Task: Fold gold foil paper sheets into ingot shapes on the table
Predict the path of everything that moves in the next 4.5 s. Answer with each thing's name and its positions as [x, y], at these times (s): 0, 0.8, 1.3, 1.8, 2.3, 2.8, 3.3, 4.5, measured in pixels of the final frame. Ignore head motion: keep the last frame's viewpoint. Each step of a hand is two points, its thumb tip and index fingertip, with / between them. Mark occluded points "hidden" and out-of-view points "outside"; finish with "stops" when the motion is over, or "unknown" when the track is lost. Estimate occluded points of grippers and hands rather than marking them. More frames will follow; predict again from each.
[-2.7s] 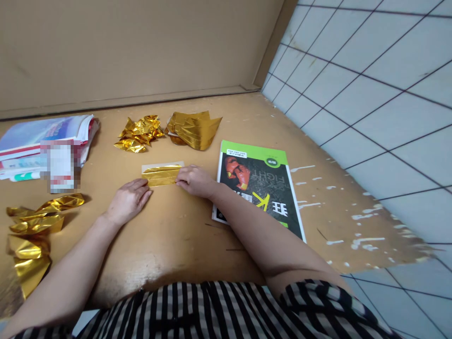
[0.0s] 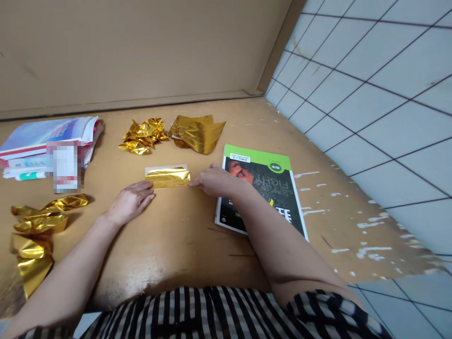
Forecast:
left hand: [152, 196]/[155, 193] [154, 189]/[153, 193] [171, 196]/[173, 190] [171, 196]/[174, 189] [166, 195]/[169, 190] [155, 193]/[160, 192] [154, 196]/[159, 192] [149, 189]/[149, 192]
right hand: [204, 184]/[187, 187] [193, 184]/[192, 188] [178, 183]/[176, 184] [180, 188]/[171, 186] [180, 187]/[174, 189] [185, 186]/[185, 189] [184, 187]/[184, 190] [189, 182]/[187, 181]

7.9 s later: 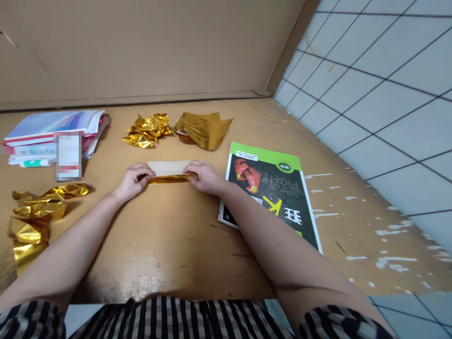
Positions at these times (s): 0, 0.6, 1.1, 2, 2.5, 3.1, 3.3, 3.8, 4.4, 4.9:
left hand: [148, 177]/[154, 178] [151, 184]/[156, 180] [174, 199]/[177, 182] [175, 199]/[177, 182] [174, 200]/[175, 183] [164, 191]/[166, 183] [158, 186]/[161, 181] [155, 183]/[155, 184] [169, 195]/[175, 185] [171, 198]/[176, 186]
right hand: [189, 176]/[181, 177] [185, 185]/[180, 181] [180, 188]/[181, 181] [172, 194]/[171, 179] [171, 191]/[171, 178] [182, 180]/[185, 182] [185, 179]/[188, 183] [189, 178]/[193, 183] [184, 177]/[187, 180] [172, 191]/[172, 182]

